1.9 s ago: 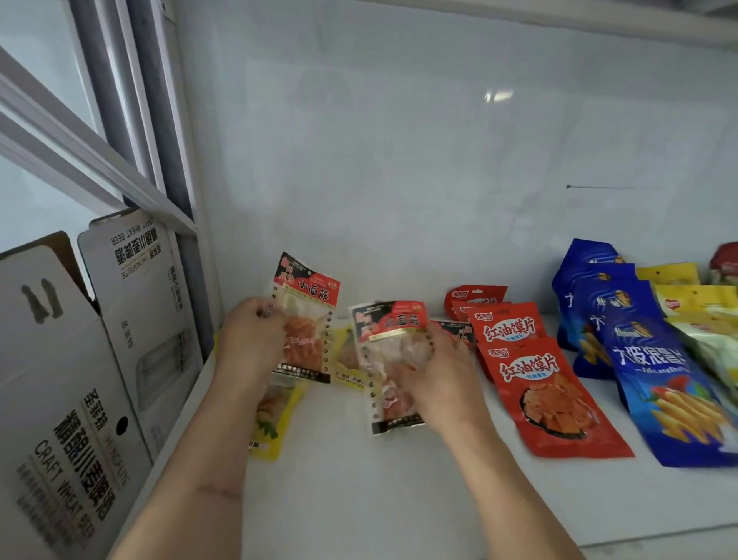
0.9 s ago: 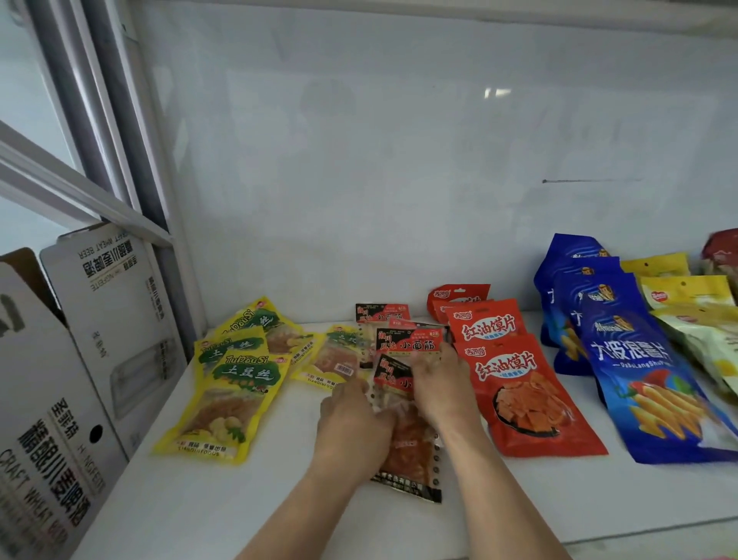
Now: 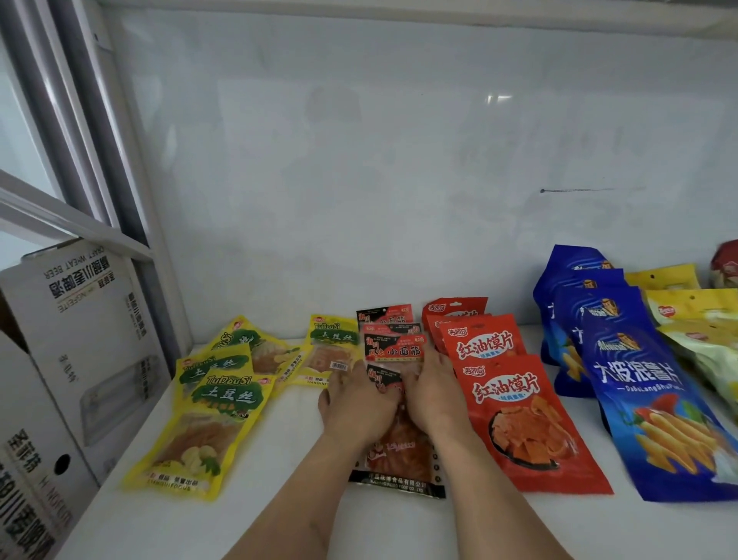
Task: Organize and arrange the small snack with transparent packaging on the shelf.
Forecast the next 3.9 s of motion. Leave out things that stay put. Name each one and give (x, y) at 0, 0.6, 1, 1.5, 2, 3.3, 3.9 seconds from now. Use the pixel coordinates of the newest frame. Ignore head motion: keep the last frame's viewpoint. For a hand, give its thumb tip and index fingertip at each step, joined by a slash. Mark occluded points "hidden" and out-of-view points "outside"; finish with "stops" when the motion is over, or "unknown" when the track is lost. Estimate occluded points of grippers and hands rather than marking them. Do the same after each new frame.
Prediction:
transparent snack packet with red and black top: (399, 434) (383, 440) (406, 428) stops
transparent snack packet with red and black top: (395, 351) (381, 355) stops
yellow potato shred packet: (203, 434) (203, 434) (202, 451) (181, 487) stops
yellow potato shred packet: (256, 348) (256, 348) (256, 348) (232, 359) (247, 359) (253, 377) (261, 369)
yellow potato shred packet: (326, 349) (326, 349) (327, 343) (307, 350) (293, 360) (298, 337) (297, 327)
left hand: (393, 383)/(371, 365) (306, 355)/(285, 339) (248, 398)/(230, 387) (228, 353)/(188, 358) (251, 362)/(222, 359) (248, 371)/(226, 347) (259, 360)/(237, 343)
right hand: (410, 364)/(422, 333) (359, 349)/(372, 321) (283, 368)/(302, 356) (287, 351)/(316, 346) (286, 344)/(323, 329) (322, 330)/(314, 331) (296, 336)/(305, 332)

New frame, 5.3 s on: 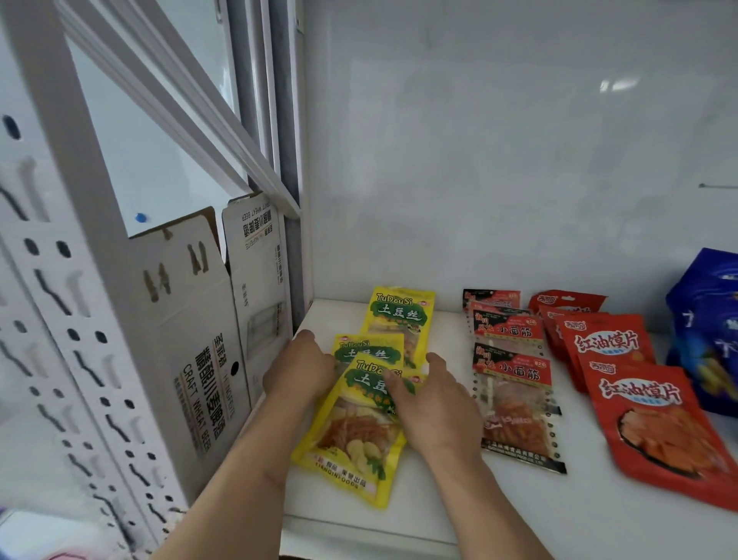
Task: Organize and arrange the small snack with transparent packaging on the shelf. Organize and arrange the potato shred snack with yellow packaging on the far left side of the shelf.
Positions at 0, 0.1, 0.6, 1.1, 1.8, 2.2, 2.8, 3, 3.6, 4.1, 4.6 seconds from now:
yellow potato shred packet: (359, 430) (359, 429) (384, 397) (375, 390) (382, 388) (392, 379) stops
yellow potato shred packet: (367, 350) (370, 348) (386, 320) (391, 326) (391, 326) (388, 331) (384, 322) stops
yellow potato shred packet: (398, 321) (398, 321) (398, 321) (398, 321) (395, 306) (395, 309) (389, 308) stops
left hand: (330, 353)/(312, 342) (331, 351)/(316, 335) (351, 327)/(361, 330) (361, 308)/(358, 313) (381, 310)/(357, 305) (379, 277)/(384, 304) (393, 341)/(348, 325) (412, 379)/(367, 341) (417, 371)/(390, 337) (413, 375)/(389, 341) (418, 359)/(386, 325)
right hand: (388, 364)/(427, 349) (392, 372)/(424, 344) (426, 341)/(450, 319) (419, 331)/(446, 322) (414, 309)/(440, 307) (402, 293)/(422, 301) (393, 281)/(419, 294) (393, 280)/(411, 302) (378, 292)/(398, 293) (383, 310)/(393, 304) (451, 308)/(460, 294)

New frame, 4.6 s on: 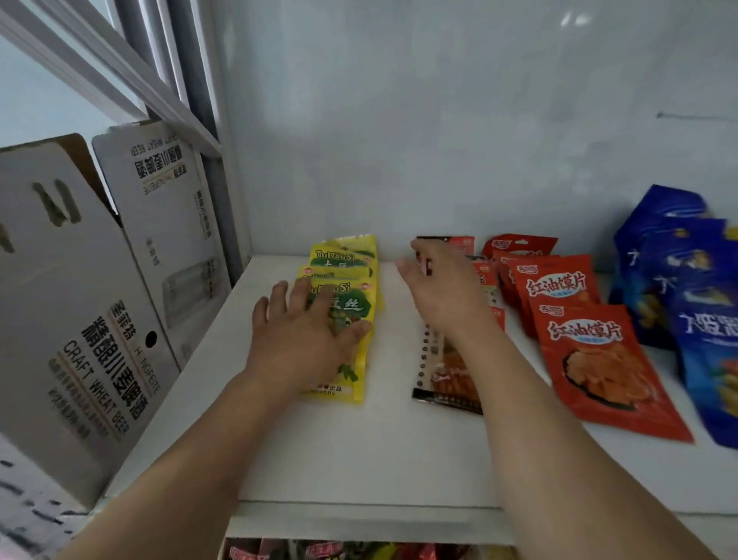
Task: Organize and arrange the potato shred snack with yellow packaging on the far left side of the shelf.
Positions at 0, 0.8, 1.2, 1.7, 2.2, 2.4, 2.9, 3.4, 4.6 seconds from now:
transparent snack packet with red and black top: (452, 360) (477, 338) (470, 339) (475, 335) stops
transparent snack packet with red and black top: (487, 281) (487, 281) (456, 271) (436, 275) stops
red bread chip bag: (602, 367) (602, 367) (602, 367) (602, 367) (602, 367) (602, 367) (602, 367) (581, 364) (568, 345)
left hand: (364, 315)/(330, 279) (465, 320)/(424, 294) (474, 299)/(427, 279) (493, 312)/(440, 271) (495, 332)/(454, 293) (479, 335)/(452, 299) (470, 337)/(444, 305) (483, 323)/(453, 280) (576, 316)/(520, 282)
right hand: (400, 258)/(411, 242) (472, 279)/(489, 275) (479, 259)/(495, 262) (457, 236)/(470, 227) (435, 243)/(432, 251) (432, 255)/(427, 256) (438, 259)/(428, 259) (582, 284)/(593, 267) (572, 291)/(579, 277)

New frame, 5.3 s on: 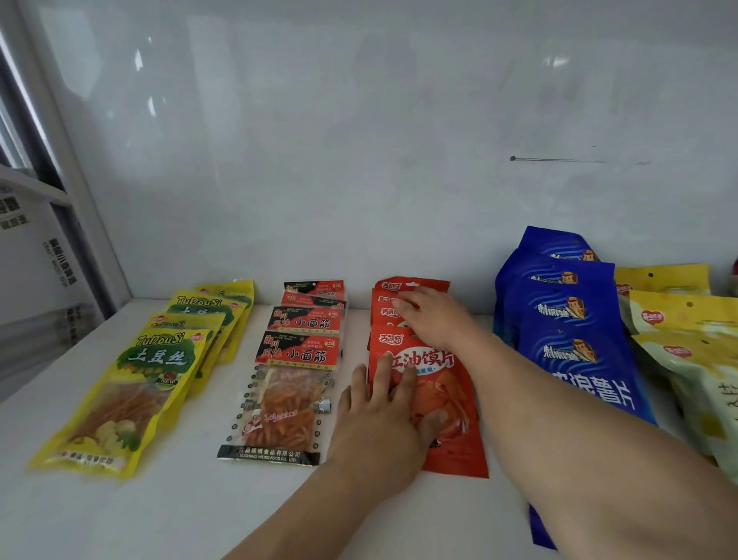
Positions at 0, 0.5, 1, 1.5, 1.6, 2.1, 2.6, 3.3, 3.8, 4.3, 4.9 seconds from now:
blue wavy potato chip bag: (588, 387) (588, 387) (588, 387) (581, 432) (570, 431) (572, 436) (575, 440) (593, 445) (611, 453) stops
left hand: (448, 410)/(412, 357) (440, 416)/(406, 362) (445, 404)/(405, 352) (598, 408)/(503, 355) (595, 403)/(501, 356) (602, 376)/(512, 342) (563, 363)/(514, 347) (557, 362)/(506, 329) (574, 352)/(491, 311) (626, 443)/(571, 381) (620, 432)/(554, 378)
right hand: (392, 298)/(401, 290) (379, 315)/(392, 310) (404, 300)/(418, 284) (621, 359)/(638, 338) (608, 377)/(619, 362) (594, 352)/(610, 345) (563, 304)/(572, 318) (578, 287)/(565, 298) (566, 281)/(602, 283) (526, 292)/(542, 275) (505, 305)/(517, 304)

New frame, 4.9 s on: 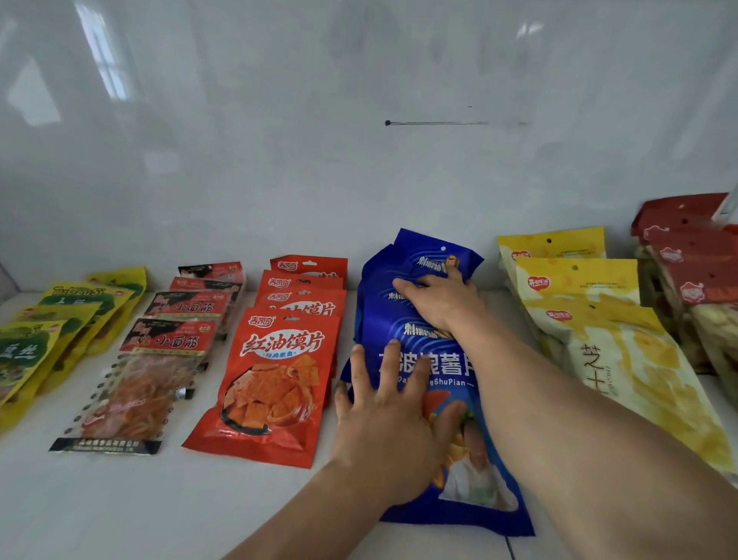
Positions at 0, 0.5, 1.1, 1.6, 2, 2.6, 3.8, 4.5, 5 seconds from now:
yellow cheese fries bag: (632, 381) (632, 381) (623, 397) (615, 400) (611, 400) (612, 394) (617, 399) stops
beige and dark red Majiang chip bag: (715, 312) (715, 312) (715, 312) (715, 312) (715, 312) (715, 312) (715, 312) (715, 312) outside
left hand: (461, 399)/(425, 349) (461, 394)/(426, 341) (647, 369)/(544, 342) (609, 333)/(557, 335) (579, 336)/(537, 330) (583, 319)/(554, 314) (690, 412)/(626, 351) (702, 400)/(614, 347) outside/(681, 317)
right hand: (396, 279)/(421, 278) (425, 284)/(449, 258) (662, 348)/(672, 327) (645, 366)/(640, 341) (651, 331)/(656, 315) (641, 297)/(633, 308) (535, 275)/(538, 259) (616, 268)/(612, 234) outside

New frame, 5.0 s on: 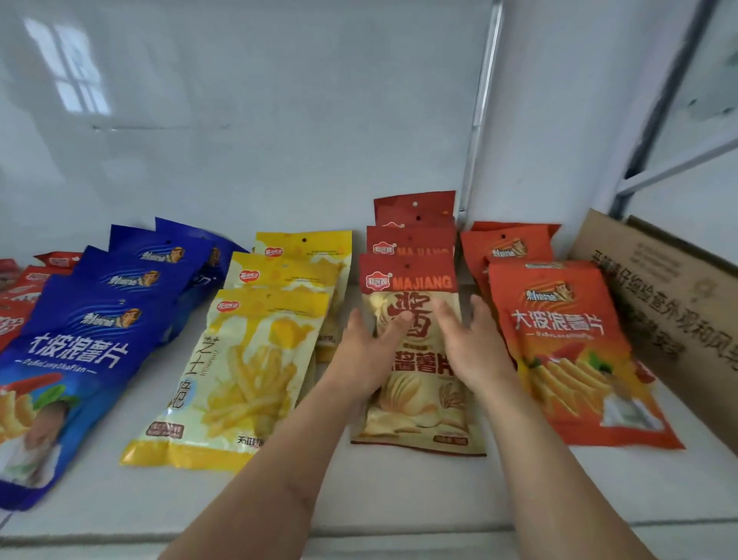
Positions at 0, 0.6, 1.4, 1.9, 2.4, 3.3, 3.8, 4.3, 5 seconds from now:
orange wavy potato chip bag: (573, 352) (573, 352) (573, 352) (573, 352) (573, 352) (568, 355) (570, 356) (557, 351) (566, 364)
left hand: (420, 305)/(368, 304) (417, 301)/(394, 303) (458, 378)/(425, 350) (453, 369)/(424, 318) (447, 372)/(420, 321) (570, 339)/(503, 313) (564, 293)/(486, 289) (524, 279)/(499, 289) (536, 288)/(481, 265)
right hand: (435, 292)/(465, 291) (441, 247)/(459, 269) (382, 234)/(400, 219) (373, 251)/(393, 246) (372, 246)/(392, 238) (601, 315)/(620, 308) (595, 280)/(605, 284) (564, 280)/(566, 280) (561, 261)/(589, 246)

